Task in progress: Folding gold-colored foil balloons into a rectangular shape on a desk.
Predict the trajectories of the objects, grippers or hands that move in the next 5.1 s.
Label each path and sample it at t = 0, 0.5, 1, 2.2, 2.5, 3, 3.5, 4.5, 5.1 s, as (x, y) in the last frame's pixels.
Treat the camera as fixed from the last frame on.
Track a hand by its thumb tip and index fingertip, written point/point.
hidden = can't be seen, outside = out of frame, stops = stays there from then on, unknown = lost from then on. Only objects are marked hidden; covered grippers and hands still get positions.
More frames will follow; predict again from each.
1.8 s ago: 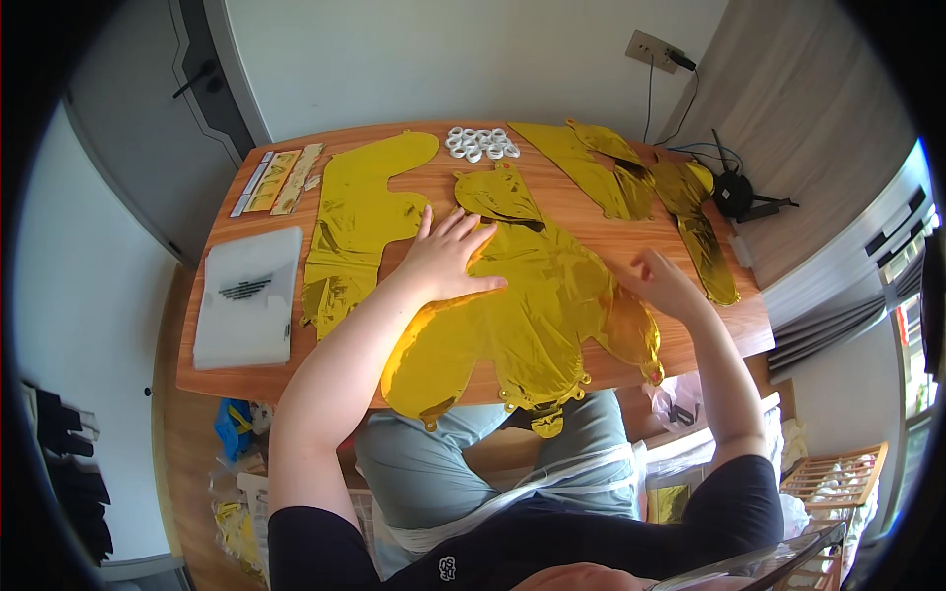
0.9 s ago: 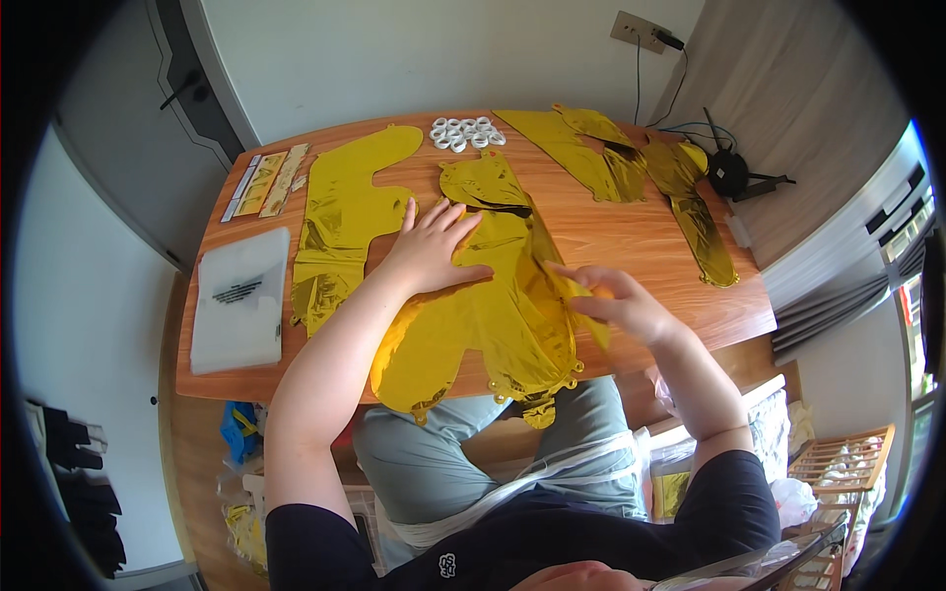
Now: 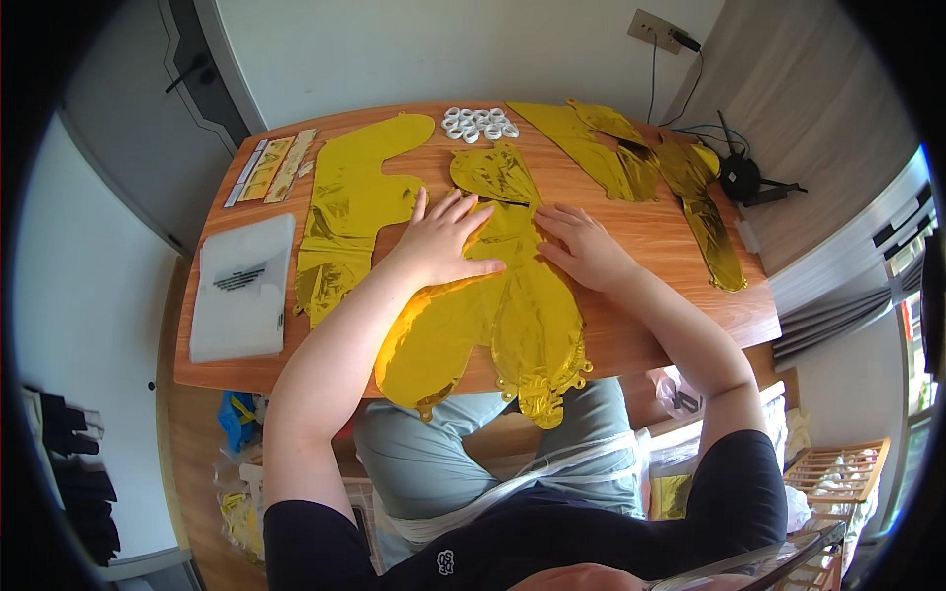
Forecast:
gold foil letter balloon stack: (503, 281) (503, 285) (501, 285) (492, 277) (496, 276) (481, 276) (470, 272) (485, 275) (475, 276)
right hand: (546, 248)/(542, 216) (542, 252)/(537, 220) (529, 261)/(533, 214) (519, 268)/(530, 206) unknown

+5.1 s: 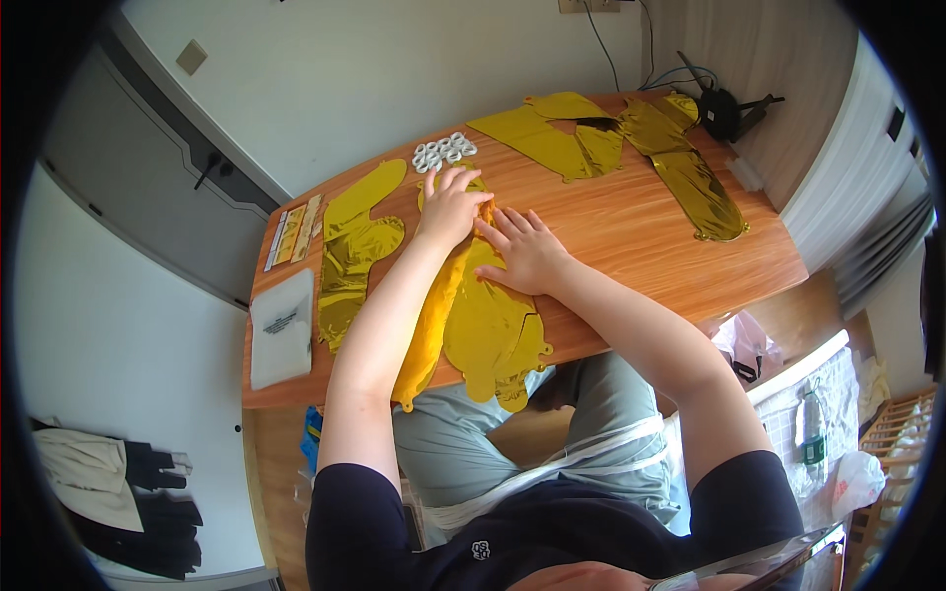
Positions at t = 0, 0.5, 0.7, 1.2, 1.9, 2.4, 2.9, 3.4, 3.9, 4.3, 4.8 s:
left hand: (473, 205)/(488, 197) (482, 205)/(486, 183) (516, 310)/(521, 294) (522, 322)/(529, 306) (434, 323)/(451, 302) (444, 276)/(437, 244) (446, 276)/(436, 245) (463, 237)/(455, 211) (474, 203)/(482, 189) (476, 201)/(484, 187) (447, 238)/(458, 221)

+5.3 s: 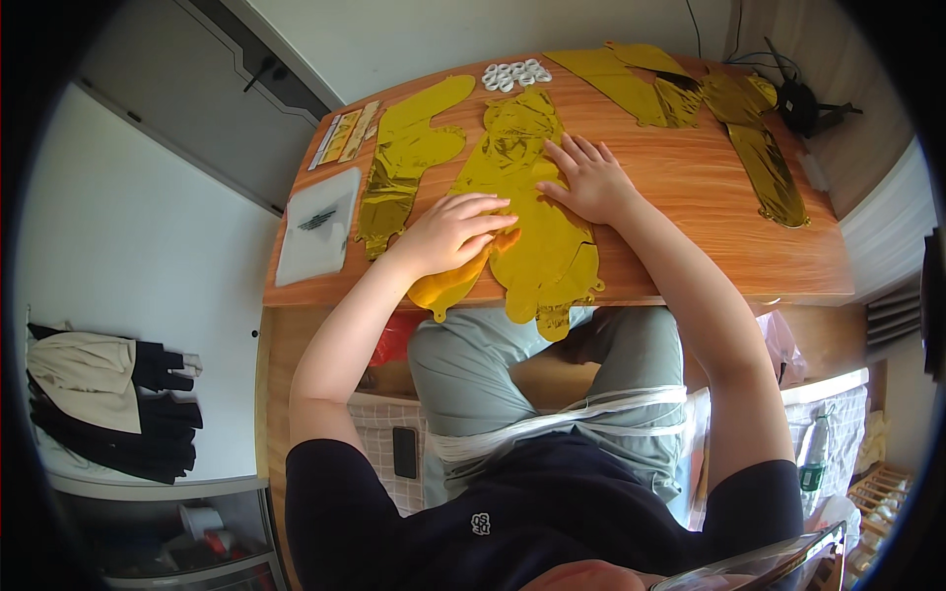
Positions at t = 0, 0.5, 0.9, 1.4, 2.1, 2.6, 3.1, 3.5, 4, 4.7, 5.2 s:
left hand: (486, 238)/(512, 220) (509, 239)/(530, 237) (533, 252)/(559, 216) (526, 261)/(534, 221) (524, 267)/(525, 198) (521, 278)/(536, 189) (512, 290)/(547, 183) unknown

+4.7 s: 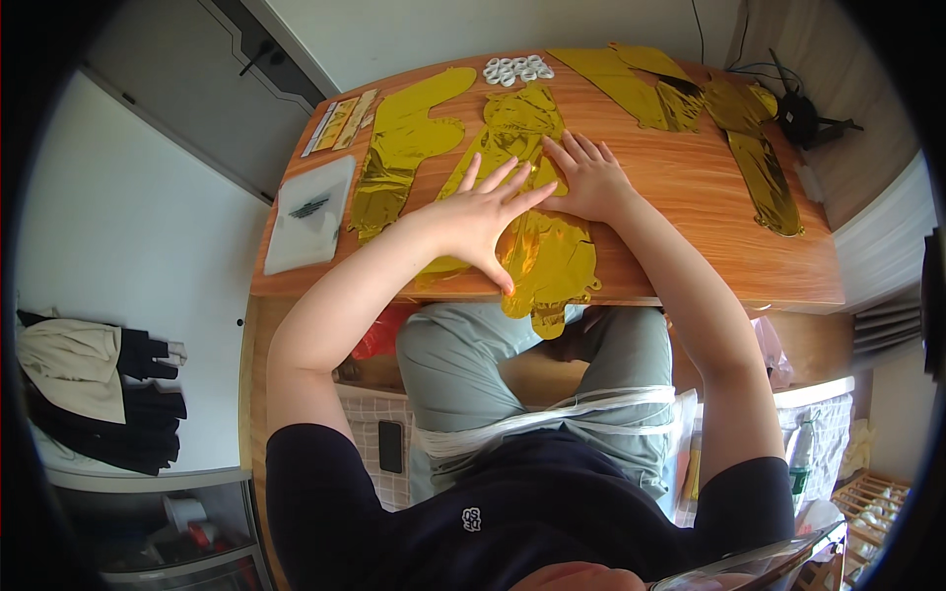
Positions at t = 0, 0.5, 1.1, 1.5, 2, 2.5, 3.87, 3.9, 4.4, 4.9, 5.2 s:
gold foil letter balloon stack: (520, 207) (514, 207) (517, 206) (533, 207) (538, 206) (539, 205) (550, 206) (550, 206) (545, 203) stops
left hand: (502, 291)/(553, 185) (425, 246)/(392, 230) (445, 255)/(429, 219) (487, 224)/(474, 183) (505, 175)/(508, 151) (518, 200)/(530, 165) (538, 211)/(539, 165) stops

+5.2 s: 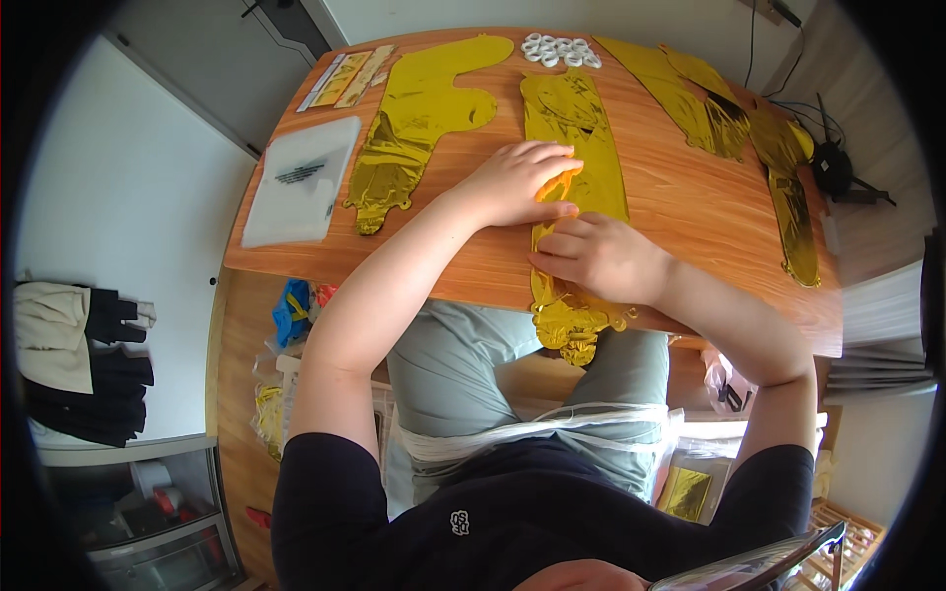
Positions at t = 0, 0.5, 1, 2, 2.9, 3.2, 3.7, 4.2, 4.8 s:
left hand: (572, 213)/(577, 162) (523, 138)/(522, 117) (527, 150)/(526, 126) (519, 130)/(515, 113) (553, 181)/(569, 131) (545, 219)/(583, 188) (564, 244)/(585, 188) (563, 257)/(585, 185) (573, 262)/(595, 185)
right hand: (566, 276)/(540, 259) (561, 285)/(539, 263) (554, 285)/(537, 263) (549, 288)/(530, 263) (552, 286)/(537, 265) (557, 282)/(530, 261) (667, 478)/(664, 505) (695, 462)/(678, 497) (622, 243)/(622, 206)

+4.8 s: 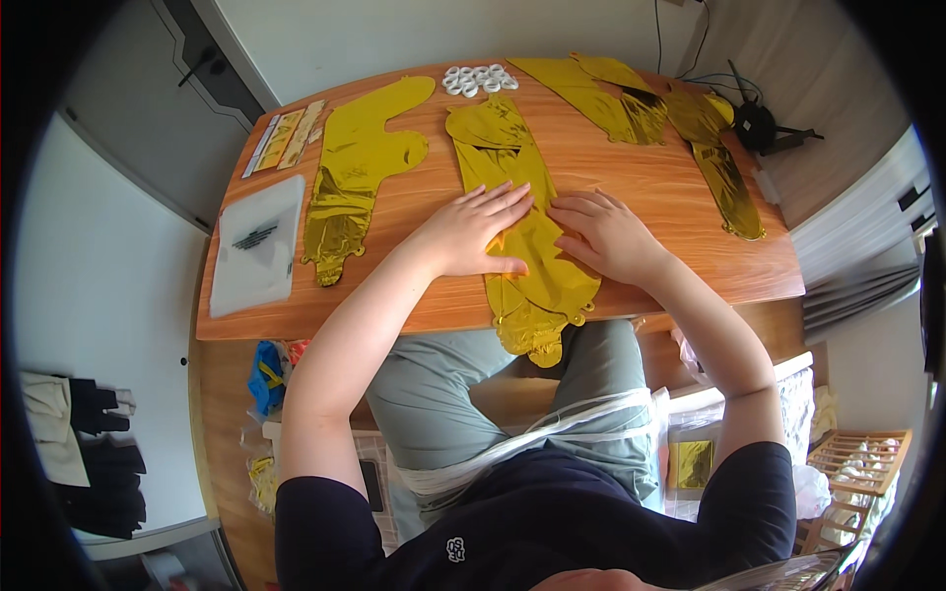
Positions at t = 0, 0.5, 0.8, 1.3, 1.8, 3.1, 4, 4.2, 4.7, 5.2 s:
gold foil letter balloon stack: (517, 225) (518, 226) (517, 226) (516, 226) (516, 226) (514, 227) (517, 227) (517, 226) (527, 240) (549, 264)
right hand: (563, 244)/(556, 211) (567, 242)/(559, 206) (581, 262)/(581, 222) (580, 254)/(574, 213) (557, 293)/(538, 276) (557, 301)/(543, 218) (601, 246)/(572, 237) (594, 252)/(568, 241) (594, 299)/(575, 266) (594, 328)/(575, 306)

